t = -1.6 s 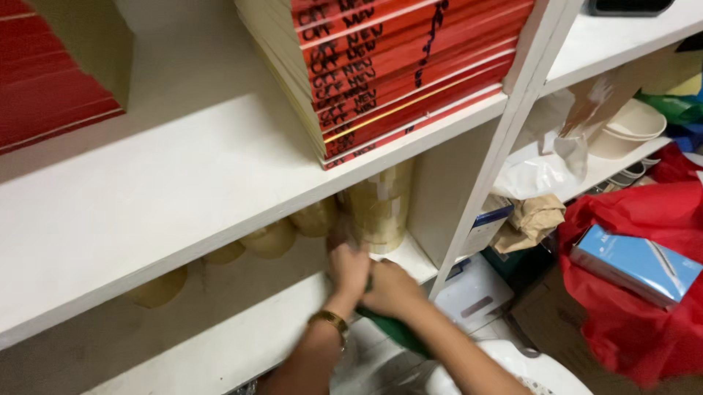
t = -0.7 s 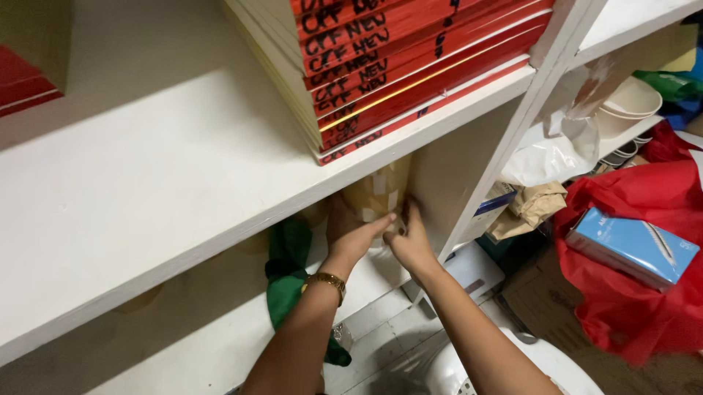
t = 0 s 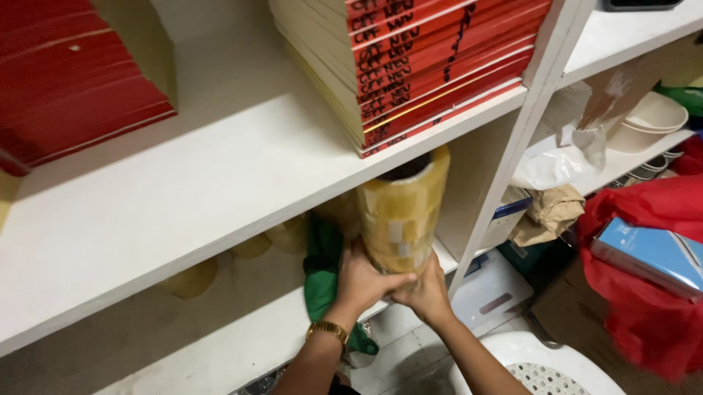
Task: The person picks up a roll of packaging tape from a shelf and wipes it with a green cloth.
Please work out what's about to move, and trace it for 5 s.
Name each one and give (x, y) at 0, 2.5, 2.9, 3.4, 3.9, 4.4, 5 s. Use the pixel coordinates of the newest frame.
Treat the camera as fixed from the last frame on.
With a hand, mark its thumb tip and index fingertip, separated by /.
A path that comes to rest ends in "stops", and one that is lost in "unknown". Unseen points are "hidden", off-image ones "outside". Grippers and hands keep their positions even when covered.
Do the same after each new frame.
tall stack of packaging tape rolls: (401, 214) outside stops
shorter stack of packaging tape rolls: (349, 209) (349, 209) (349, 209) (349, 209) (353, 213) (357, 217) (366, 221)
left hand: (417, 284)/(369, 234) (450, 350)/(424, 307) (377, 274)/(348, 250) (365, 231)/(334, 215) (362, 216)/(347, 215) (365, 261)/(328, 240) (382, 274)/(341, 242)
right hand: (385, 300)/(420, 244) outside (407, 309)/(432, 282) (361, 243)/(373, 209) (353, 211)/(372, 174) (344, 289)/(376, 253) (356, 275)/(385, 226)

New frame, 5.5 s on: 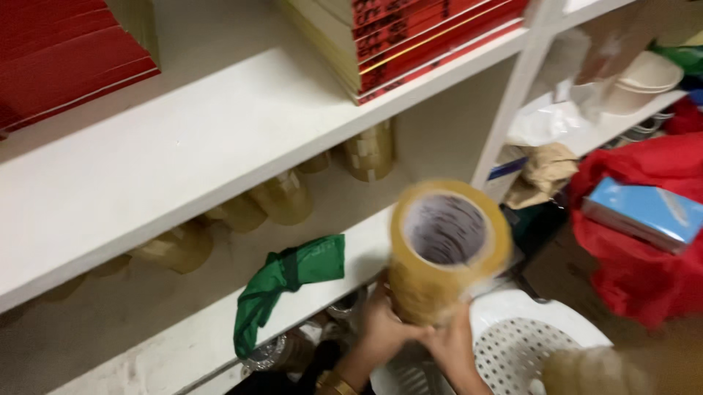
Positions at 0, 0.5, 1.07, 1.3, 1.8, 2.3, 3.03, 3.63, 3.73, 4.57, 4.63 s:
green cloth: (286, 276) (286, 276) (286, 276) (286, 276) (282, 278) (282, 305) outside outside outside (351, 271) (375, 260)
shorter stack of packaging tape rolls: (439, 255) (567, 332) (558, 330) (565, 338) stops
roll of clear packaging tape: (448, 233) (603, 327) (593, 323) (603, 330) (603, 330) (603, 330) (603, 330) (550, 360) (464, 348) (363, 303) (357, 300)
left hand: (434, 338)/(398, 280) outside/(480, 312) outside/(480, 312) (480, 386)/(457, 324) (345, 371)/(323, 337) (320, 394)/(297, 357) unknown
right hand: (416, 328)/(448, 291) (489, 379)/(534, 349) (479, 381)/(524, 360) outside/(527, 389) (303, 315)/(299, 292) (284, 327)/(272, 288) outside outside outside (379, 343)/(350, 320) (389, 330)/(361, 304)

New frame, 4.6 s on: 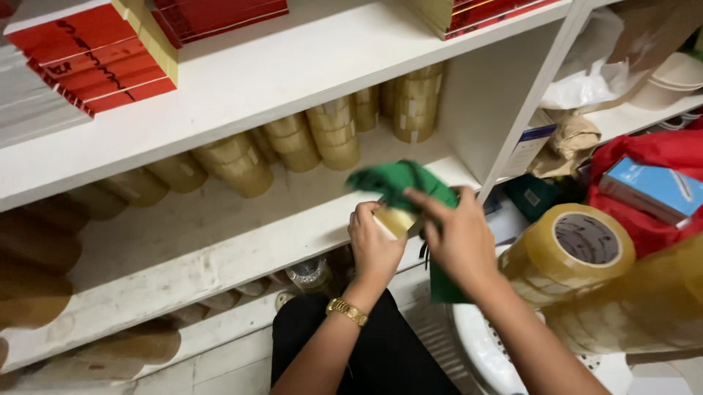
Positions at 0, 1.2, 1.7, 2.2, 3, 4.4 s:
green cloth: (412, 192) (414, 196) (400, 196) (441, 196) (407, 178) (432, 259)
roll of clear packaging tape: (393, 222) (409, 235) (394, 231) (403, 211) (402, 213) (413, 208)
left hand: (408, 234)/(378, 217) (423, 237)/(412, 225) (368, 214)/(383, 216) (357, 194)/(374, 221) (374, 196)/(382, 208) (384, 205)/(383, 221)
right hand: (424, 228)/(405, 206) (434, 229)/(416, 208) (415, 236)/(406, 207) (432, 220)/(443, 184) (427, 221)/(424, 188) (410, 227)/(421, 208)

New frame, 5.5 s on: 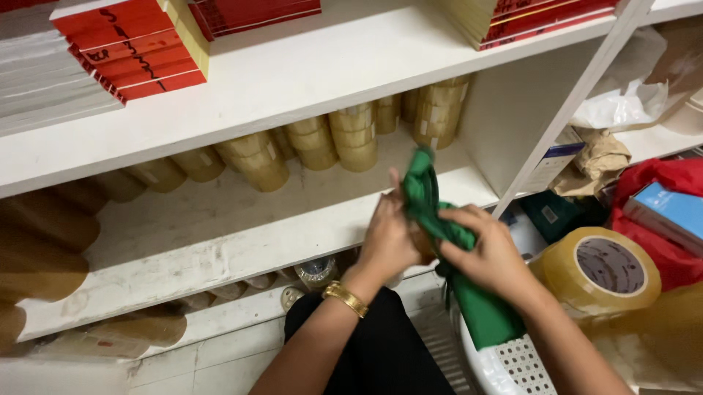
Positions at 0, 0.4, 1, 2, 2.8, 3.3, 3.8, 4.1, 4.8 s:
green cloth: (453, 252) (465, 229) (452, 231) (473, 244) (442, 227) (451, 256) (473, 252) (450, 236) (472, 238)
roll of clear packaging tape: (421, 239) (436, 233) (428, 243) (433, 242) (419, 238) (422, 263) (417, 245) (422, 245) (406, 222)
left hand: (434, 265)/(404, 179) (434, 282)/(414, 185) (439, 284)/(409, 187) (438, 290)/(414, 200) (433, 279)/(392, 194) (441, 295)/(402, 202) (430, 294)/(386, 205) (436, 279)/(397, 196) (420, 233)/(384, 205)
right hand: (444, 252)/(436, 217) (462, 240)/(461, 212) (451, 252)/(446, 224) (464, 245)/(462, 221) (438, 246)/(450, 212) (445, 277)/(447, 240) (458, 260)/(471, 227) (434, 240)/(430, 196) (458, 263)/(470, 212)

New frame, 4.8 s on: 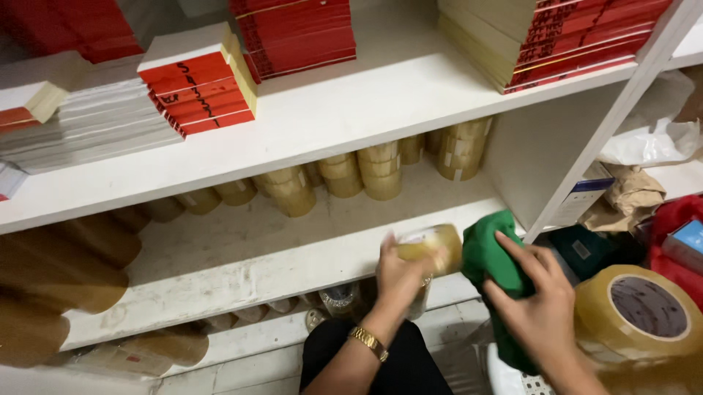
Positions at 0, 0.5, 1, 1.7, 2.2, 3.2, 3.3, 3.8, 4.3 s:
green cloth: (497, 269) (474, 255) (468, 292) (464, 314) (478, 330) (465, 326) (468, 324) (561, 328) outside
roll of clear packaging tape: (429, 250) (435, 242) (453, 226) (448, 258) (391, 240) (380, 249) stops
roll of clear packaging tape: (646, 309) (646, 309) (646, 309) (646, 309) (646, 309) (646, 309) (646, 309) (646, 309) (611, 283)
left hand: (444, 262)/(408, 233) (421, 230)/(431, 242) (427, 247)/(436, 241) (437, 267)/(438, 266) (413, 271)/(367, 233) (408, 281)/(350, 238) (425, 279)/(374, 242) (549, 294)/(552, 284) (618, 346)/(637, 324)
right hand: (483, 294)/(494, 243) (461, 291)/(461, 250) (472, 258)/(475, 240) (457, 290)/(456, 274) (466, 303)/(470, 279) (456, 301)/(462, 280) (462, 298)/(468, 277) (556, 313)/(601, 277) (686, 347)/outside

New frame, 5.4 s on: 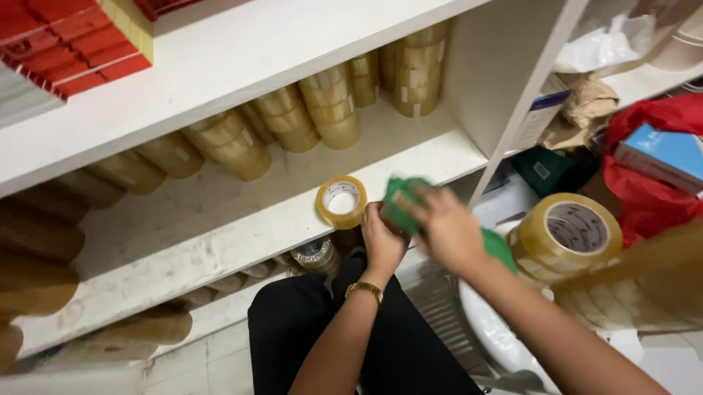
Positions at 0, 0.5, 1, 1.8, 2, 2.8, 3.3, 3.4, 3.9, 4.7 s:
green cloth: (423, 211) (439, 215) (425, 182) (461, 224) (445, 178) (418, 178) (428, 158) (425, 159) (440, 177) (425, 154)
roll of clear packaging tape: (393, 219) (394, 205) (411, 218) (411, 221) (418, 210) (407, 194) (400, 184) (399, 185) (402, 177) (395, 175)
left hand: (410, 230)/(390, 207) (405, 227)/(386, 205) (413, 244)/(398, 220) (412, 222)/(387, 209) (398, 199)/(393, 206) (371, 172)/(378, 188) (367, 158)/(376, 179) (366, 156)/(373, 178) (369, 148)/(377, 167) (374, 163)/(382, 178)
right hand: (418, 235)/(401, 204) (427, 238)/(407, 215) (428, 215)/(416, 186) (425, 228)/(438, 173) (437, 216)/(435, 170) (408, 204)/(384, 170) (416, 206)/(411, 141) (412, 209)/(410, 148) (419, 196)/(427, 141) (418, 201)/(410, 152)

